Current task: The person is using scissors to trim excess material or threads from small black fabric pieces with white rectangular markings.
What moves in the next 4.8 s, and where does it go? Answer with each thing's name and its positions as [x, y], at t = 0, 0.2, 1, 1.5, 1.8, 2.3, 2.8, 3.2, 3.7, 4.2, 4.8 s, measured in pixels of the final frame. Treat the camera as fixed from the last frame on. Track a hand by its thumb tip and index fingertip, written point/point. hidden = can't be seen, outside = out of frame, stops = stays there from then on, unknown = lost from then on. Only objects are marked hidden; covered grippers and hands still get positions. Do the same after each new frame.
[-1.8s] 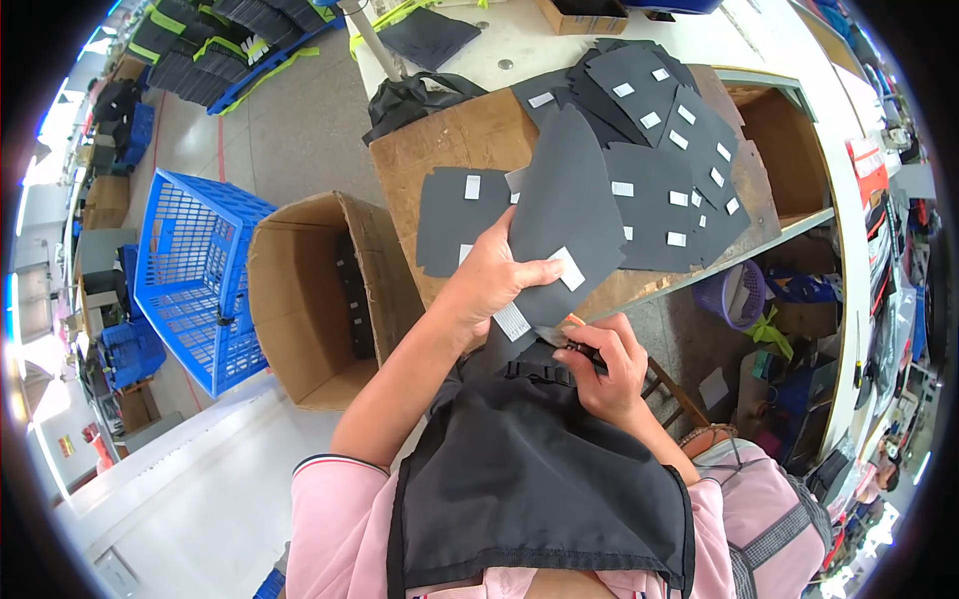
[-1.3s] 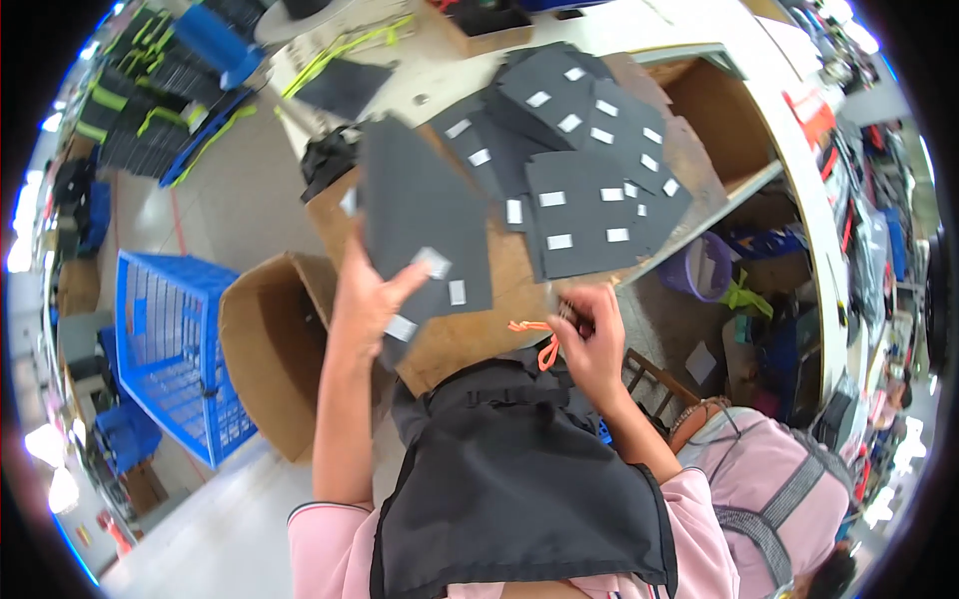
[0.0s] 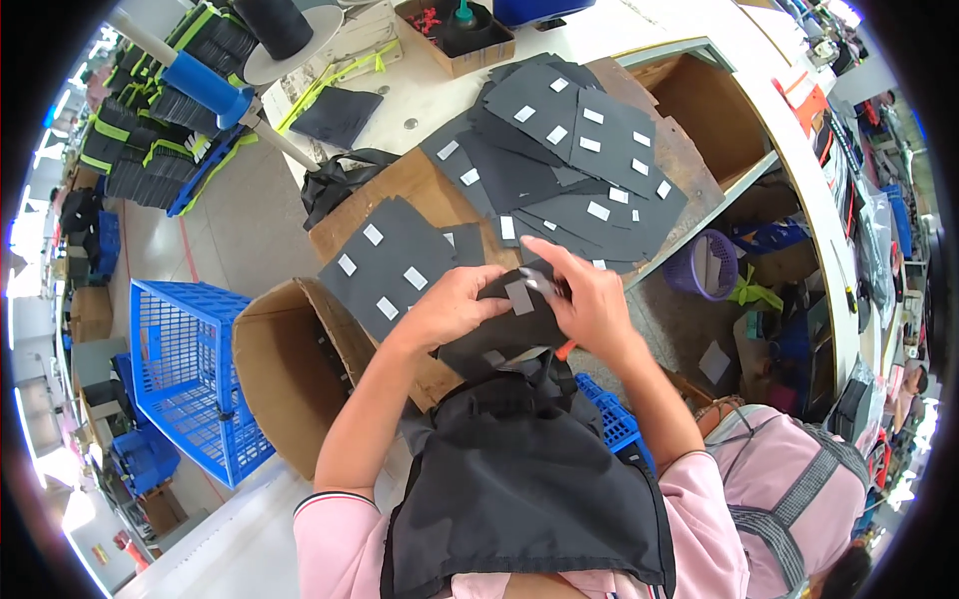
small black thread snips with orange cord: [548, 285] [562, 290] [563, 340] [563, 314] [559, 293] [537, 327] [541, 321] [554, 341] [523, 379] [511, 389] [516, 388]
black fabric piece with white rectangles: [498, 323] [509, 356] [506, 346] [509, 364] [499, 354] [485, 361] [483, 357] [468, 353] [435, 317] [438, 317] [444, 316]
left hand: [506, 304]/[516, 290] [514, 319]/[519, 309] [513, 335]/[510, 327] [513, 351]/[521, 334] [480, 329]/[488, 318] [479, 331]/[489, 322] [467, 317]/[475, 307] [409, 325]/[456, 324] [447, 337]/[459, 335] [452, 343]/[464, 355] [465, 348]/[467, 345]
right hand: [543, 282]/[537, 258] [541, 296]/[545, 279] [551, 342]/[556, 319] [543, 332]/[555, 317] [544, 304]/[557, 282] [527, 331]/[528, 310] [545, 337]/[536, 340] [525, 374]/[525, 354] [514, 390]/[518, 361] [503, 399]/[505, 374] [510, 395]/[516, 374]

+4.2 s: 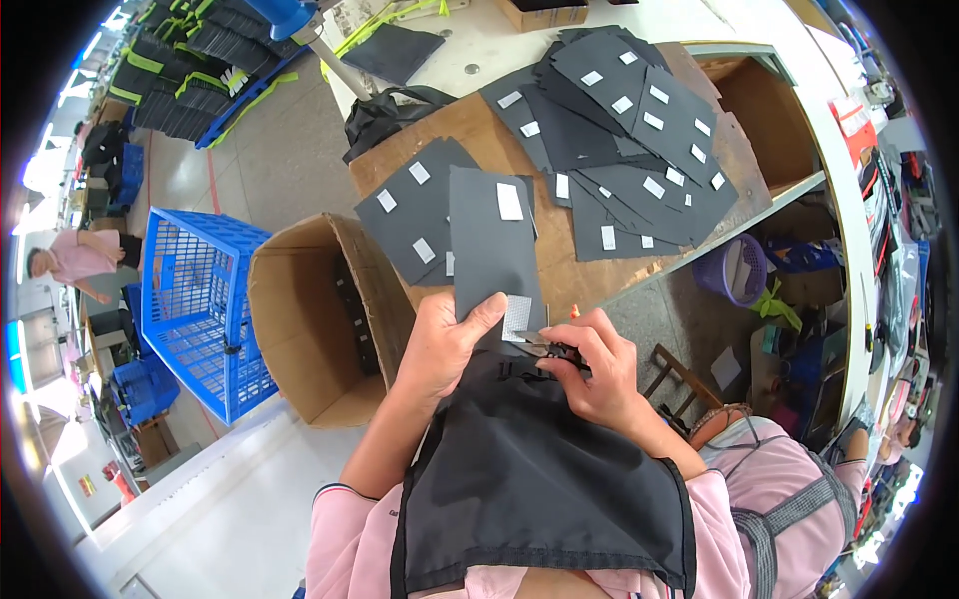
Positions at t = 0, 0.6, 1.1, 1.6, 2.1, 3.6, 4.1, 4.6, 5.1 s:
small black thread snips with orange cord: [554, 350] [562, 349] [585, 299] [570, 319] [545, 349] [557, 349] [572, 345] [569, 349] [558, 332]
black fabric piece with white rectangles: [496, 258] [503, 257] [498, 267] [492, 286] [481, 263] [502, 261] [502, 254] [500, 252] [500, 236]
left hand: [500, 292]/[509, 307] [516, 298]/[514, 296] [486, 261]/[498, 253] [481, 278]/[486, 267] [479, 260]/[474, 235] [518, 307]/[498, 233] [520, 299]/[501, 223] [517, 293]/[495, 219] [517, 280]/[493, 212]
right hand: [543, 360]/[552, 333] [553, 356]/[565, 334] [578, 287]/[542, 298] [552, 311]/[547, 312] [542, 361]/[548, 336] [555, 359]/[559, 334] [565, 358]/[573, 335] [557, 364]/[563, 341] [556, 343]/[566, 321]

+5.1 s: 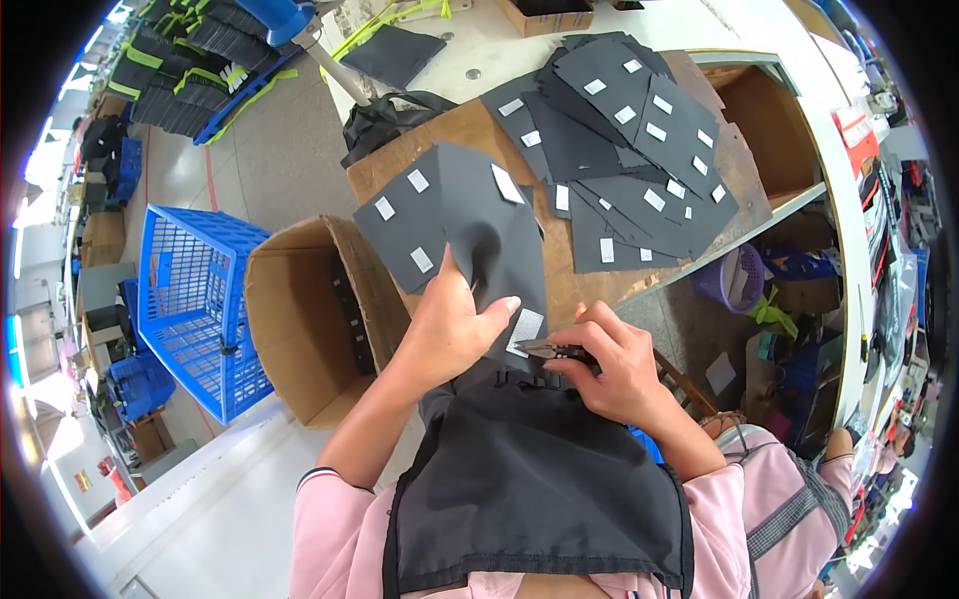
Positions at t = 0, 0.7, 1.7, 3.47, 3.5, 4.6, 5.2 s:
small black thread snips with orange cord: [554, 350] [547, 347] [639, 241] [618, 303] [613, 302] [640, 273] [600, 307]
black fabric piece with white rectangles: [499, 255] [498, 250] [448, 246] [458, 245] stops
black fabric piece with white rectangles: [682, 135] [682, 135] [682, 135] [529, 325] [529, 326] [542, 326] [529, 331]
left hand: [515, 299]/[493, 229] [510, 292]/[487, 224] [446, 278]/[407, 244] [567, 287]/[567, 274] [567, 290]/[568, 277] [566, 283]/[557, 265] [561, 298]/[553, 283]
right hand: [553, 360]/[563, 340] [548, 355]/[555, 336] [624, 235]/[631, 236] [606, 307]/[624, 282] [604, 310]/[621, 284] [608, 282]/[602, 277] [594, 315]/[606, 293]

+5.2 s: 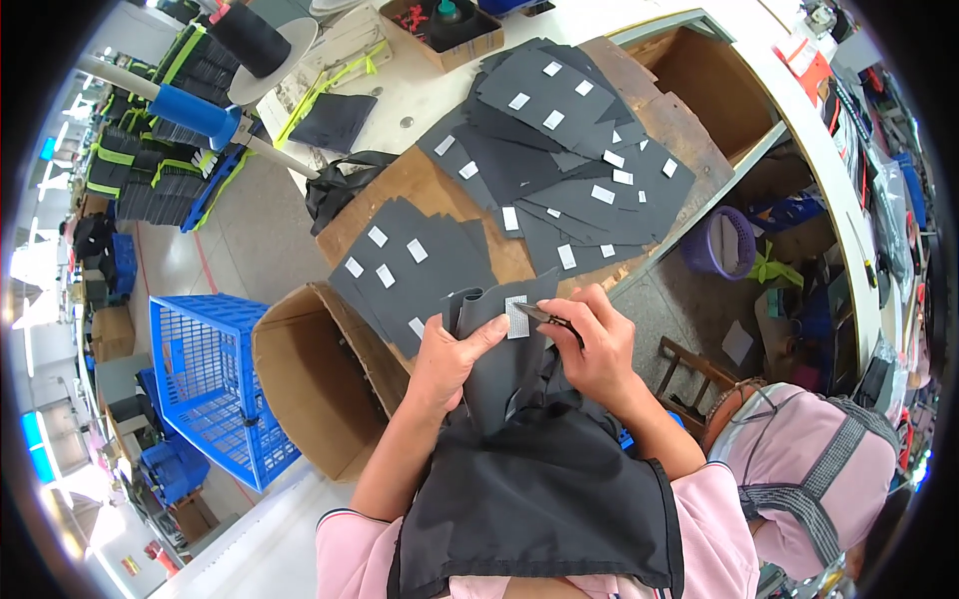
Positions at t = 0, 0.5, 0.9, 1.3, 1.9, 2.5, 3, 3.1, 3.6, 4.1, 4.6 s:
small black thread snips with orange cord: [548, 317] [571, 305] [599, 289] [581, 276] [559, 367] [558, 372] [579, 343] [569, 329] [579, 317] [541, 355] [563, 322]
black fabric piece with white rectangles: [501, 353] [508, 355] [508, 340] [518, 343] [513, 302] [516, 302] [501, 287] [501, 286] [496, 267] [464, 287] [425, 274]
left hand: [506, 319]/[501, 306] [495, 313]/[501, 308] [483, 332]/[473, 305] [529, 387]/[521, 340] [507, 328]/[502, 307] [510, 333]/[502, 304] [508, 315]/[503, 289] [510, 305]/[505, 283] [483, 318]/[478, 288] [484, 328]/[483, 300] [433, 324]/[428, 291]
right hand: [547, 326]/[550, 304] [551, 323]/[544, 312] [563, 296]/[575, 305] [544, 279]/[552, 291] [553, 378]/[555, 353] [553, 380]/[554, 360] [552, 353]/[561, 328] [551, 334]/[556, 345] [549, 315]/[553, 329] [538, 363]/[537, 340] [552, 332]/[557, 311]

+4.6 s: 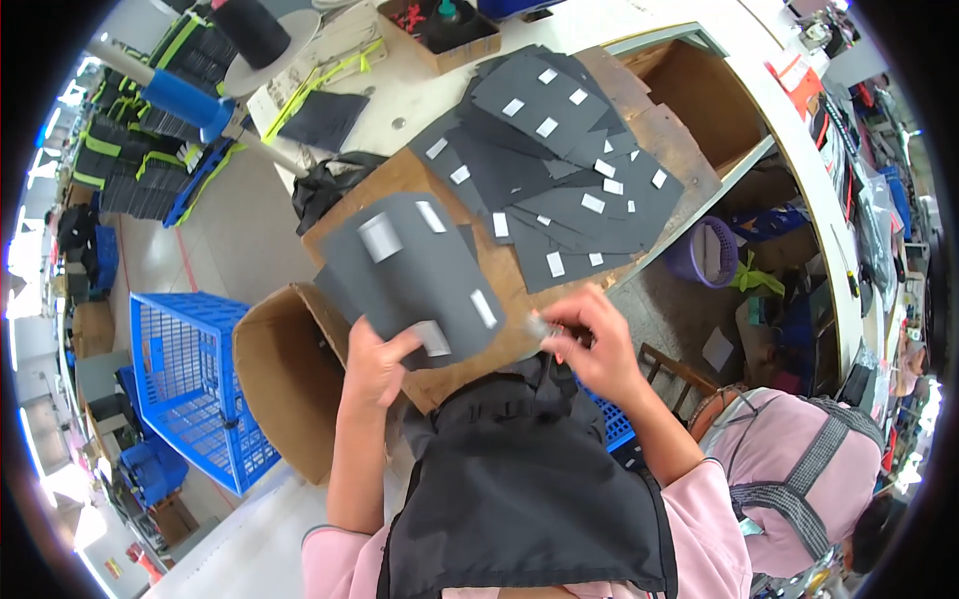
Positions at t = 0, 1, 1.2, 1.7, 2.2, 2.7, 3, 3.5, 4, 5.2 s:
small black thread snips with orange cord: [556, 329] [573, 196] [560, 311] [530, 331] [527, 354] [534, 359] [540, 366] [535, 367] [551, 351] [527, 385]
black fabric piece with white rectangles: [417, 279] [412, 301] stops
black fabric piece with white rectangles: [547, 102] [556, 127] [526, 235] [483, 287] [469, 310] [476, 312] [470, 316] [470, 314] [466, 310] [472, 321]
left hand: [423, 329]/[418, 295] [449, 216]/[487, 219] [447, 239]/[502, 248] [488, 305]/[486, 294] [493, 328]/[487, 321] [500, 331]/[491, 321] [498, 330]/[487, 318] [496, 332]/[485, 320] [484, 324]/[474, 308] [460, 328]/[455, 301]
right hand: [545, 339]/[550, 318] [570, 203]/[567, 187] [564, 308]/[553, 293] [519, 342]/[528, 313] [535, 361]/[538, 346] [538, 365]/[543, 350] [538, 372]/[546, 355] [533, 376]/[541, 357] [543, 352]/[549, 338] [538, 389]/[540, 369]

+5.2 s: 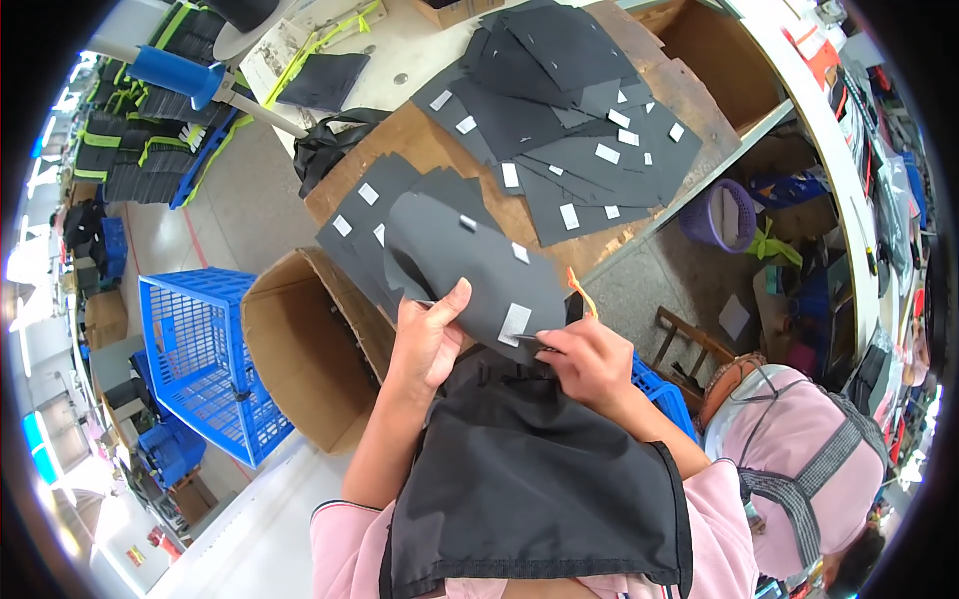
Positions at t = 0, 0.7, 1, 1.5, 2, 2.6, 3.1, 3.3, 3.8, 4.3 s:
small black thread snips with orange cord: [539, 343] [605, 260] [575, 312] [559, 313] [593, 305] [579, 274] [567, 289] [555, 304] [554, 311] [594, 162]
black fabric piece with white rectangles: [477, 270] [478, 277] [469, 276] [466, 286] [469, 283] [519, 306] [499, 318] [493, 326] [491, 328] [445, 269]
left hand: [466, 281]/[462, 253] [473, 287]/[456, 256] [466, 286]/[455, 257] [483, 305]/[458, 264] [482, 303]/[459, 265] [438, 323]/[390, 188] [498, 283]/[497, 284] [506, 289]/[505, 290] [505, 296]/[501, 303] [388, 243]/[337, 218]
right hand: [551, 348]/[553, 326] [575, 252]/[581, 232] [562, 321]/[576, 292] [558, 320]/[563, 299] [573, 304]/[584, 279] [558, 300]/[538, 279] [570, 306]/[576, 272] [556, 316]/[558, 289] [559, 322]/[560, 299] [580, 166]/[589, 152]

